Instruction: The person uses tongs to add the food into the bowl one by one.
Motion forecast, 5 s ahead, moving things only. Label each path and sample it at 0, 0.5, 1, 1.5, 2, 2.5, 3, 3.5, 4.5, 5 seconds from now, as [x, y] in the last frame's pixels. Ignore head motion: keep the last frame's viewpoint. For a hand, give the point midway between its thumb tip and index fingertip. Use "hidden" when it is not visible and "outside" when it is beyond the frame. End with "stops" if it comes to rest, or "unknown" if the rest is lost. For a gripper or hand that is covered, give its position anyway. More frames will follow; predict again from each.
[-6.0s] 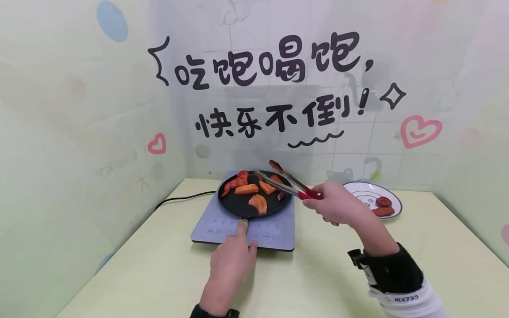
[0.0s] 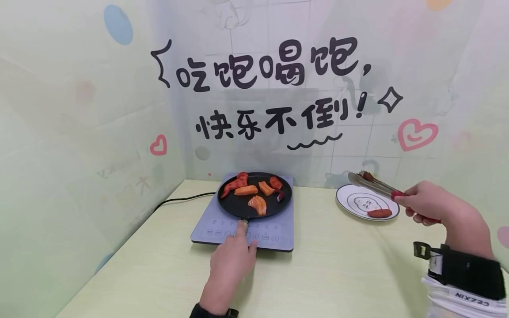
metal tongs with red handles: [390, 193] [384, 188] [372, 185] [356, 184] [339, 186] [320, 191] [304, 198] [302, 204] [312, 195] [328, 188]
round dark red meat piece: [367, 178] [358, 171] [343, 167] [326, 165] [310, 168] [291, 173] [275, 183] [270, 195] [270, 199] [270, 199]
right hand: [389, 206] [383, 204] [372, 200] [356, 199] [340, 202] [323, 207] [306, 212] [303, 218] [314, 210] [330, 206]

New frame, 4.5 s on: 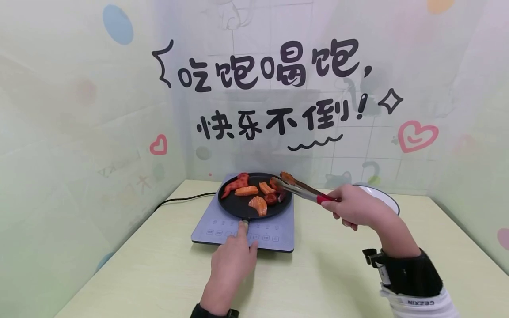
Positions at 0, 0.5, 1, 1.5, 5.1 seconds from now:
metal tongs with red handles: [313, 195] [329, 188] [343, 185] [358, 183] hidden
right hand: [315, 211] [331, 206] [344, 202] [360, 201] unknown

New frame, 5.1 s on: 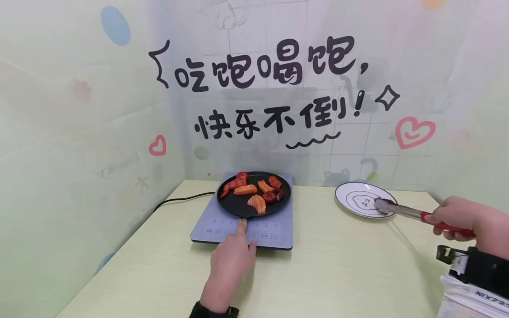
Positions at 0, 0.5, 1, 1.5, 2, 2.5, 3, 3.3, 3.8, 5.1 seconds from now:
metal tongs with red handles: hidden hidden [394, 193] [366, 179] [323, 185] [295, 192] [283, 204] [280, 209] [277, 214] hidden
reddish sausage: hidden hidden [355, 176] [320, 154] [277, 162] [250, 169] [245, 189] [242, 196] [241, 208] [242, 209]

